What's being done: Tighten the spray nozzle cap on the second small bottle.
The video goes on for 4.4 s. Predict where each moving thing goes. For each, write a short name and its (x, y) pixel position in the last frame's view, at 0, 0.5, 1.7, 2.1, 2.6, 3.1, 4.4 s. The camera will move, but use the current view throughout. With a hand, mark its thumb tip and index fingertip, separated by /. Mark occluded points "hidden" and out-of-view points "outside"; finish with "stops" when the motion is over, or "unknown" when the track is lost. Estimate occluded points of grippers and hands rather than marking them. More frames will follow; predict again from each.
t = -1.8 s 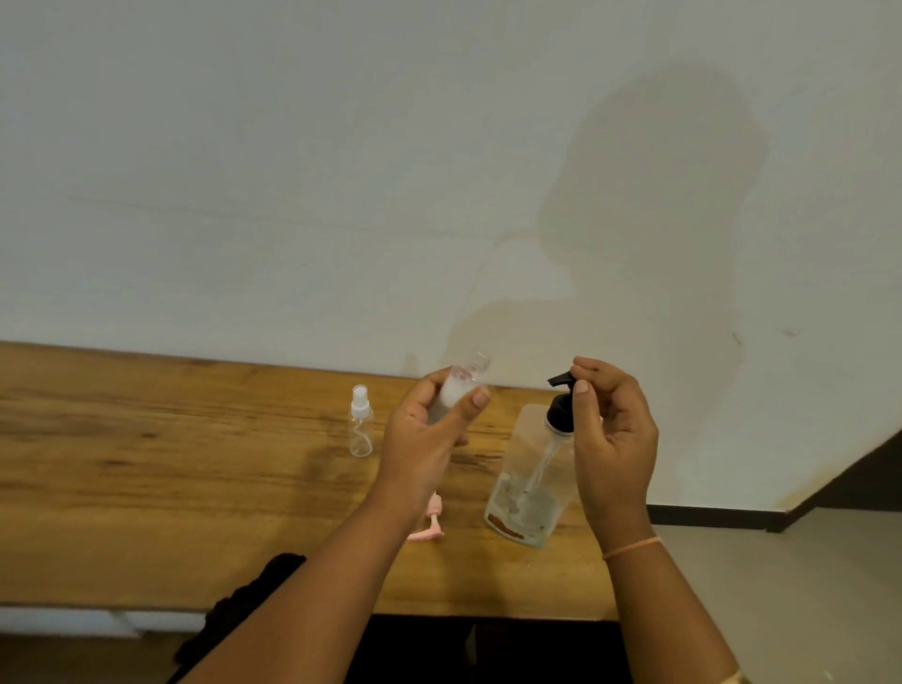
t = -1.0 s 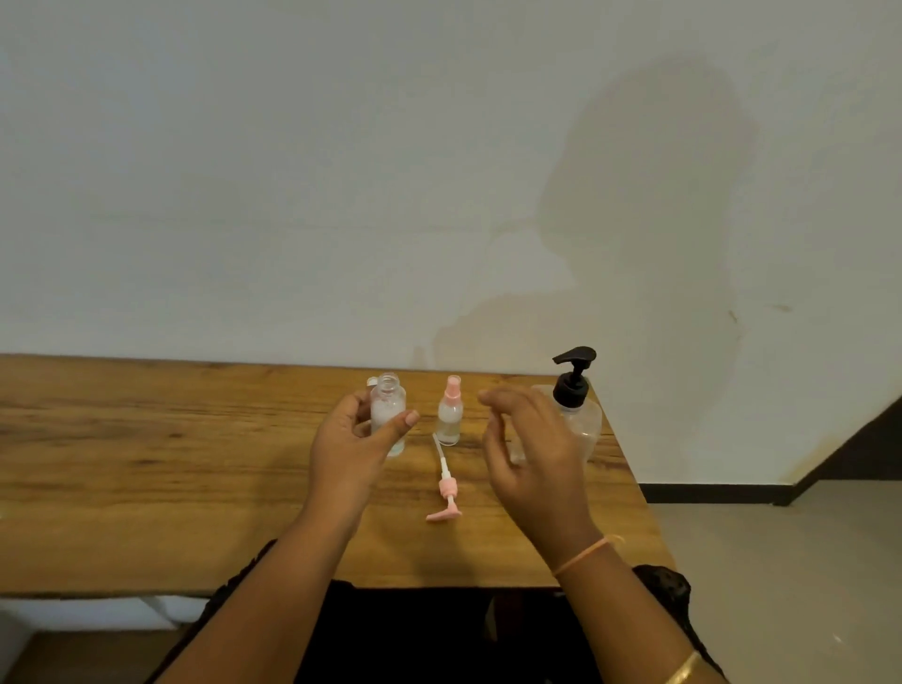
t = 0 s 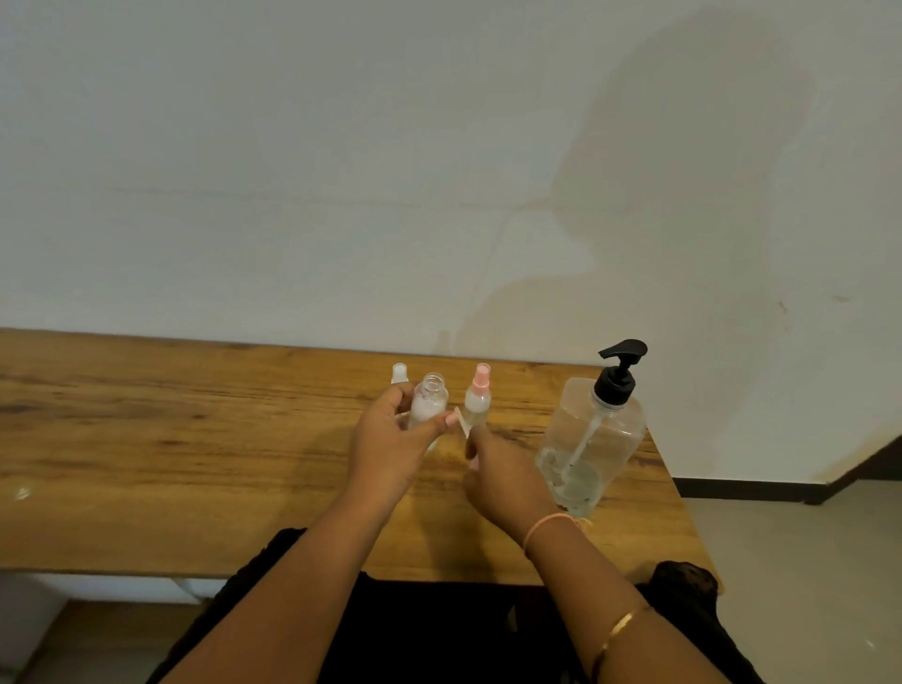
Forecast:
small clear bottle for pink pump: (428, 405) (423, 402) (483, 427) (491, 426) (496, 432) (488, 427) (490, 445)
pink pump cap: (472, 451) (518, 411) (504, 390) (501, 375) (512, 383) (506, 385) (496, 383)
left hand: (457, 413)/(435, 383) (452, 409)/(431, 378) (514, 434)/(501, 393) (522, 438)/(506, 393) (529, 437)/(516, 400) (527, 433)/(510, 398) (505, 444)/(509, 425)
right hand: (470, 460)/(463, 444) (497, 410)/(493, 387) (481, 403)/(513, 346) (494, 395)/(526, 329) (483, 402)/(521, 332) (484, 399)/(493, 375) (490, 399)/(477, 380)

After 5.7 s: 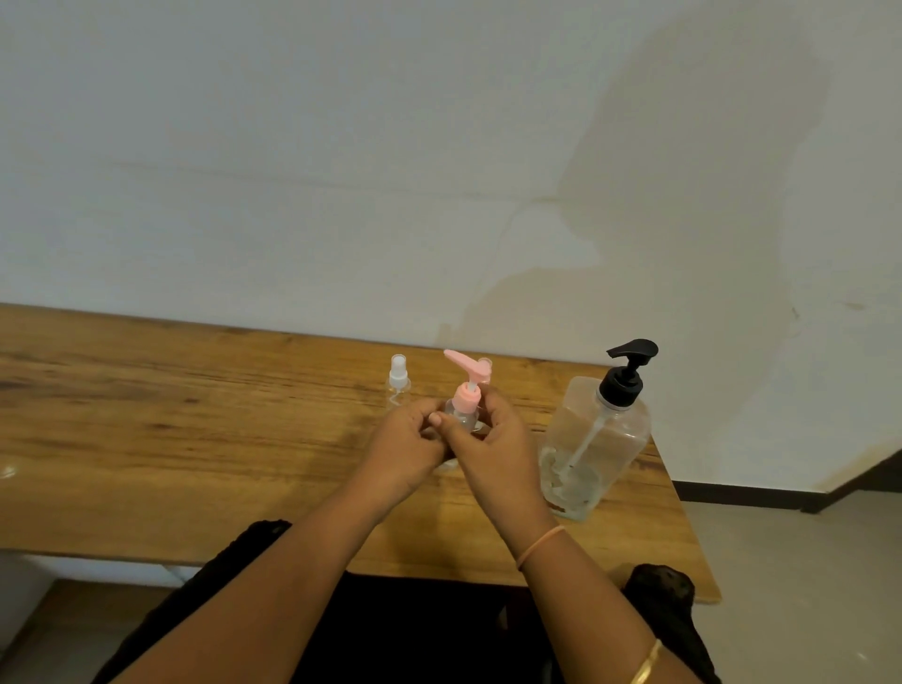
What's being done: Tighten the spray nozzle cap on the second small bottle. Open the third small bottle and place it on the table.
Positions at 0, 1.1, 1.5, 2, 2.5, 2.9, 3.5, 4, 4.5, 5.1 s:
small clear bottle for pink pump: (458, 429) (429, 396) (432, 394) stops
pink pump cap: (468, 388) (434, 369) stops
small clear bottle for white sprayer: (399, 398) (399, 398) (399, 398) (399, 398) (399, 398) (399, 391) (413, 407) (466, 442) (475, 422) (470, 425)
white spray nozzle with tube: (399, 369) (399, 369) (399, 369) (399, 369) (399, 369) (404, 362) (415, 363) (481, 410) (501, 394) (487, 388)
left hand: (465, 434)/(474, 406) (379, 387)/(381, 364) (380, 393)/(385, 370) (386, 398)/(392, 373) (398, 405)/(380, 372) (422, 404)/(377, 363) (426, 396)/(405, 384) (484, 441)/(471, 429) (497, 430)/(490, 403) (486, 419)/(476, 399)
right hand: (432, 412)/(448, 384) (426, 386)/(432, 373) (428, 390)/(435, 365) (433, 390)/(437, 362) (444, 414)/(449, 370) (467, 433)/(465, 383) (468, 409)/(469, 381) (447, 418)/(477, 421) (473, 402)/(481, 369) (460, 399)/(512, 344)

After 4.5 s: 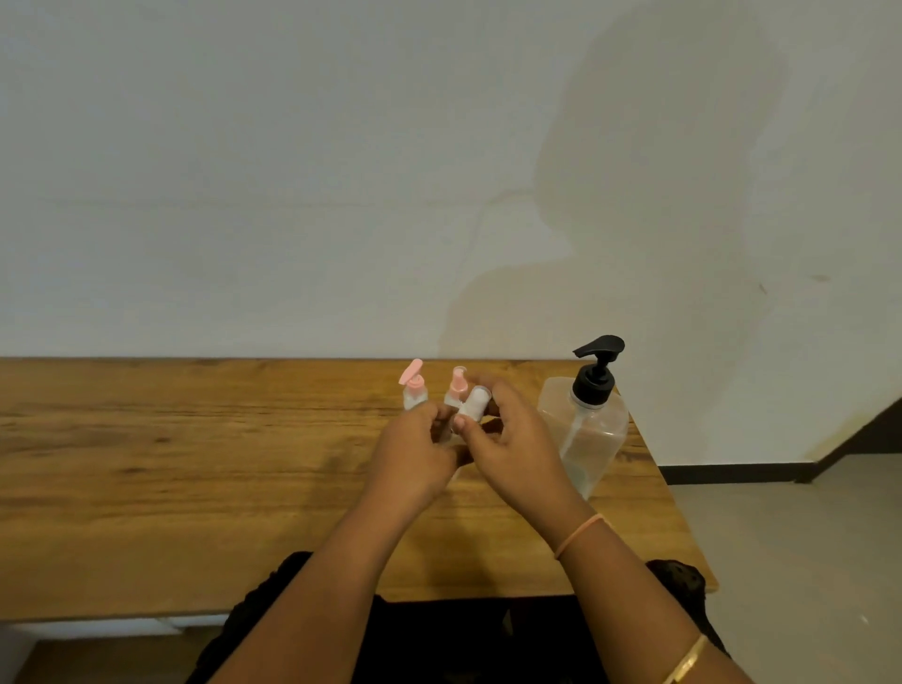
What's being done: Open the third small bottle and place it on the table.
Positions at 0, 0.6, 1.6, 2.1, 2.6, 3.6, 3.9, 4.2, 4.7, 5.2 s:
small clear bottle for white sprayer: (454, 434) (448, 437) (425, 432) (416, 433) (381, 414) (399, 424) stops
white spray nozzle with tube: (475, 403) (460, 397) (456, 426) (470, 418) (506, 443) (457, 504) (456, 510) (451, 514) (454, 496) (446, 504)
left hand: (476, 441)/(467, 413) (465, 430)/(453, 410) (445, 439)/(439, 413) (413, 448)/(413, 412) (383, 430)/(371, 406) (414, 436)/(395, 416) stops
right hand: (447, 415)/(454, 380) (434, 413)/(483, 352) (430, 431)/(439, 390) (468, 428)/(455, 414) (492, 439)/(504, 436) (455, 499)/(467, 485) (450, 506)/(465, 487) (459, 510)/(459, 491) (467, 490)/(468, 483) (442, 498)/(464, 475)

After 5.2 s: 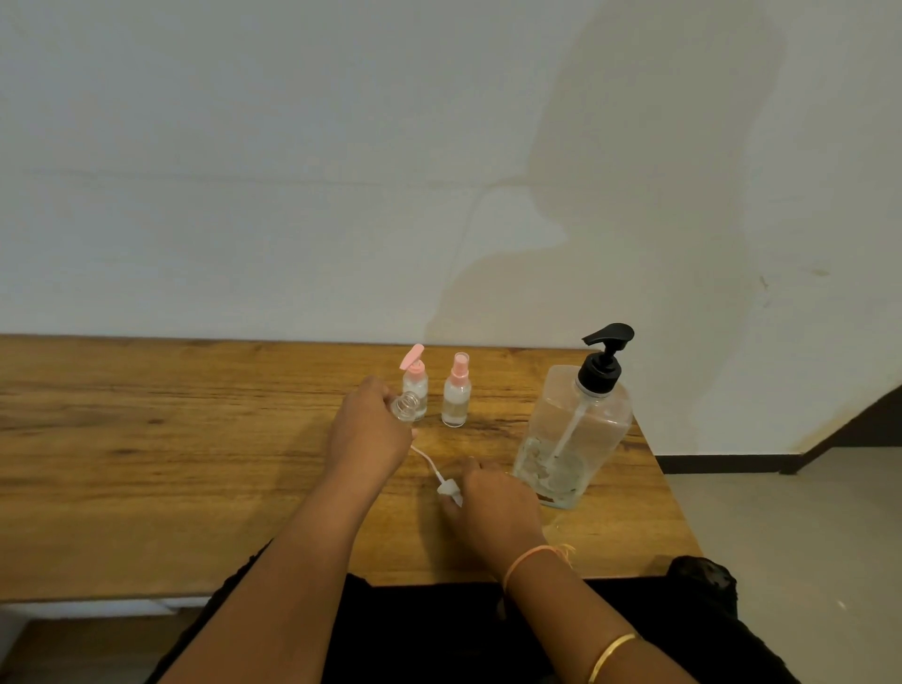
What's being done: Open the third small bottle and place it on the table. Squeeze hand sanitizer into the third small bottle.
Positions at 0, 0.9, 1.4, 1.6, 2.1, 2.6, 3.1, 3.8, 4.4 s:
small clear bottle for white sprayer: (403, 408) (402, 406) (496, 386) (530, 377) (562, 367) (551, 369) (545, 361) stops
white spray nozzle with tube: (450, 489) (481, 497) stops
large sanitizer bottle with black pump: (574, 430) (574, 430) (574, 430) (587, 435) (606, 430) (600, 429) (605, 420) stops
left hand: (416, 421)/(397, 400) (415, 420)/(396, 398) (523, 403)/(510, 369) (559, 396)/(543, 349) (602, 383)/(576, 321) (591, 380)/(572, 328) (574, 378)/(574, 316) (574, 379)/(560, 322) (584, 372)/(565, 321)
right hand: (441, 483)/(462, 461) (446, 429)/(461, 418) (615, 367)/(620, 335) (597, 364)/(607, 316) (616, 361)/(606, 317) (621, 370)/(597, 333) (615, 362)/(600, 321) stops

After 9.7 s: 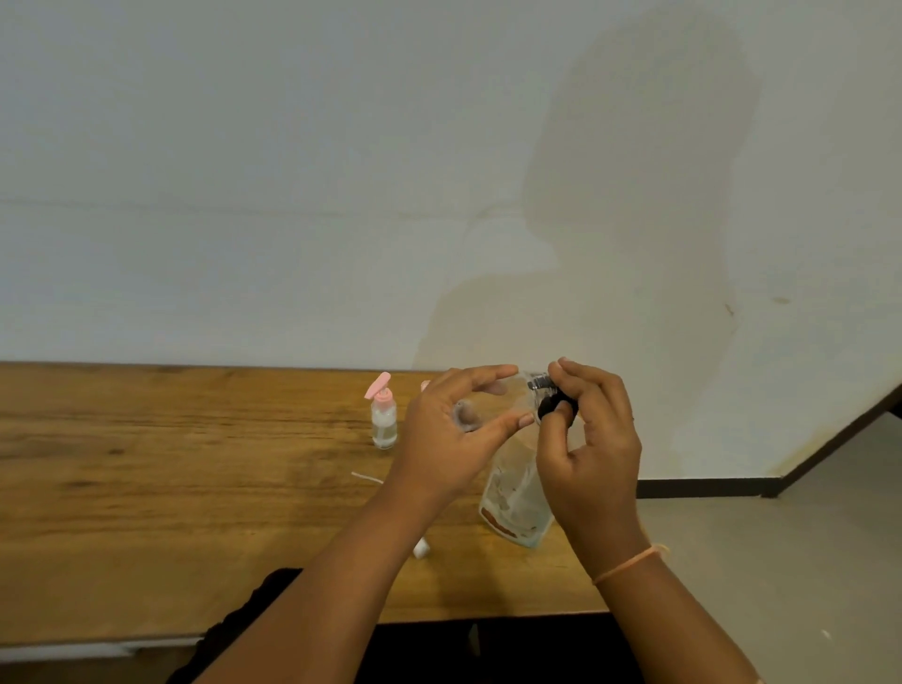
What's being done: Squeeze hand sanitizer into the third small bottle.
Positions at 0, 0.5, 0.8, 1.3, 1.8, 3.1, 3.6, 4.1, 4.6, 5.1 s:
right hand: (562, 400)/(545, 365) (556, 378)/(545, 376) (559, 367)/(547, 365) (564, 365)/(553, 367) (569, 365)/(560, 366) (573, 369)/(561, 370) (573, 368)/(560, 369) stops

